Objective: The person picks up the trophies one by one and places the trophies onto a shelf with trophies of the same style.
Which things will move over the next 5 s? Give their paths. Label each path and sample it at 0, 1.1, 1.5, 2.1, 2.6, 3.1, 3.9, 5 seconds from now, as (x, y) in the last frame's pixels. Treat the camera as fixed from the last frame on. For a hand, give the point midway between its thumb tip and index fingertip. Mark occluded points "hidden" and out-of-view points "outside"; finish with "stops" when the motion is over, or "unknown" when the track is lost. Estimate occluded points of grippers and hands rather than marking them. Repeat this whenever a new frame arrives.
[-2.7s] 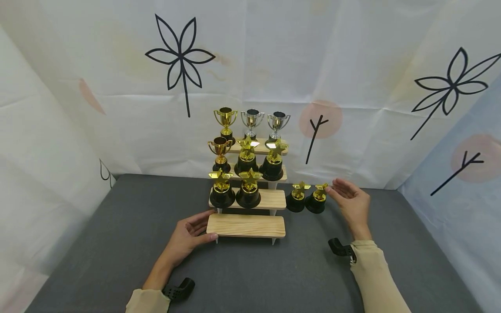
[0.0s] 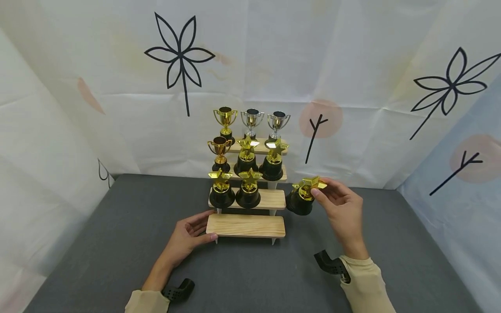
gold star trophy with black base: (303, 197) (278, 193) stops
right hand: (316, 186) (285, 181) (281, 180) (281, 181) (295, 181) (307, 182) (304, 184) (306, 190)

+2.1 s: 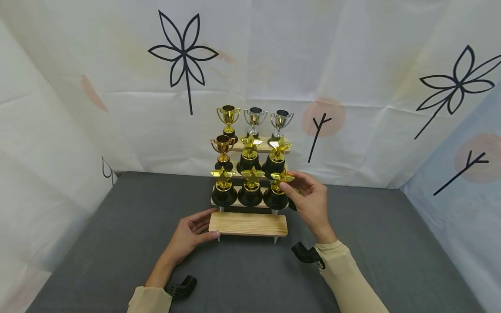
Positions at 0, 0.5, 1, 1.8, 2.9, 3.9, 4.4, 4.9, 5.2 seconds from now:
gold star trophy with black base: (293, 204) (293, 204) (293, 204) (297, 195) (301, 199) (297, 214) (264, 218) (238, 217) (230, 217)
right hand: (283, 180) (298, 180) (310, 181) (306, 183) (309, 189) (307, 200) (273, 207) (243, 209) (233, 208)

